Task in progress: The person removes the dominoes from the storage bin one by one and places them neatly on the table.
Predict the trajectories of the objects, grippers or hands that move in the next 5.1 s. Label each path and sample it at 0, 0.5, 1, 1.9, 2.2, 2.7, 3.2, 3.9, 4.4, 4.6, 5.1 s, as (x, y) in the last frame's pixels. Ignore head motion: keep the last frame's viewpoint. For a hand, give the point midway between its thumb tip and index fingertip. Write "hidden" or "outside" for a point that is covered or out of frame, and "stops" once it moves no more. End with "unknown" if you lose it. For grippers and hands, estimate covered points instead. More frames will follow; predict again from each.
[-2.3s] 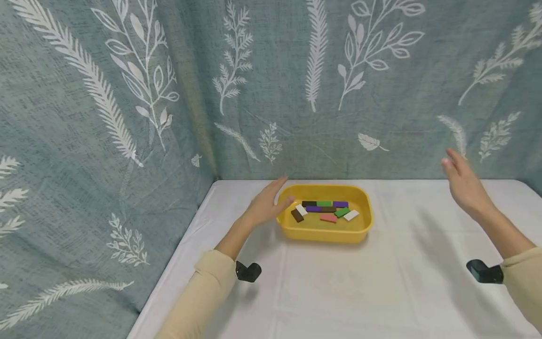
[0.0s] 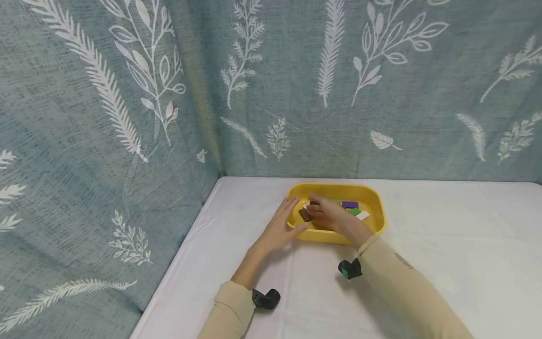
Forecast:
brown domino: (305, 215) (301, 216) (293, 218) hidden hidden hidden (303, 209) (396, 191) (422, 208) (420, 210) (415, 210)
right hand: (299, 197) (291, 199) (284, 204) (283, 206) (282, 206) (277, 211) (293, 191) (383, 175) (406, 189) (403, 193) (398, 197)

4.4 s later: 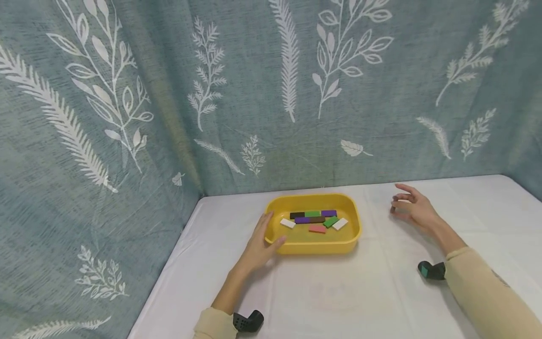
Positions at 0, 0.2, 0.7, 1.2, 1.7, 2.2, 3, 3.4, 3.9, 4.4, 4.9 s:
white domino: (288, 223) (288, 223) (288, 223) (288, 223) (288, 223) (288, 223) (288, 223) (288, 223) (288, 223) (276, 224) hidden
right hand: (378, 192) (376, 195) (372, 200) (371, 201) (372, 200) (390, 194) (337, 211) (290, 216) (275, 215) (267, 217) (262, 215)

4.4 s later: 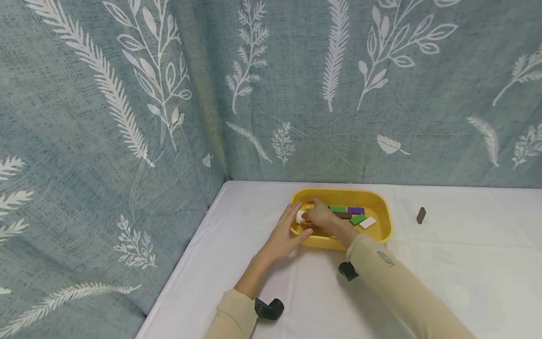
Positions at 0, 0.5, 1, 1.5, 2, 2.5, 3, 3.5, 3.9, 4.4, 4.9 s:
white domino: (300, 217) hidden hidden hidden hidden hidden (339, 184) (435, 176) (451, 202) (436, 208) (433, 211)
right hand: (293, 208) (288, 206) (288, 207) (287, 208) (287, 208) (287, 204) (327, 174) (419, 163) (434, 188) (419, 199) (416, 201)

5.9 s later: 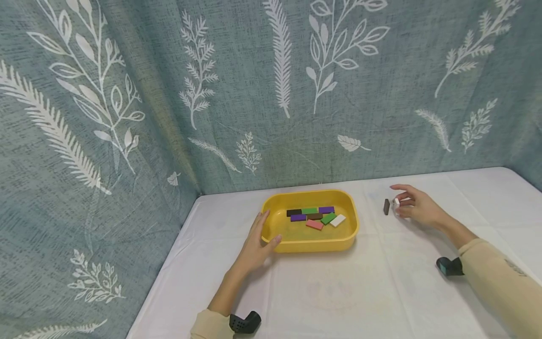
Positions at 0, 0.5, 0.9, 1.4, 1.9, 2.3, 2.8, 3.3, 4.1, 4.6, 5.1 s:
pink domino: (314, 225) (314, 225) (314, 225) (314, 225) (314, 225) (314, 225) (314, 225) (309, 225) (279, 232) (271, 235) (272, 235)
right hand: (379, 198) (380, 199) (380, 198) (411, 195) (372, 209) (321, 208) (300, 212) (293, 216) (269, 221) (259, 224) (257, 227)

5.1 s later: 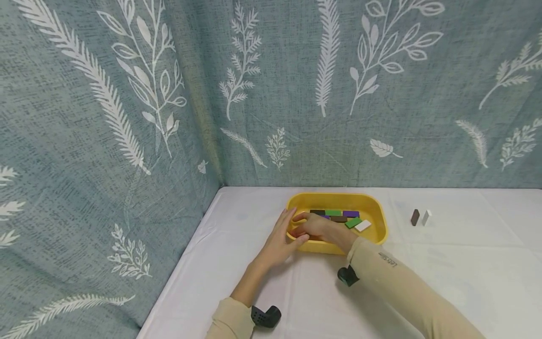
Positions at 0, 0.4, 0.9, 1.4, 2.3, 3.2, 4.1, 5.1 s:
pink domino: (296, 234) (295, 234) (294, 233) (294, 235) (307, 221) (409, 182) (446, 212) (446, 216)
right hand: (282, 224) (283, 224) (283, 223) (283, 224) (295, 207) (402, 171) (441, 201) (442, 204)

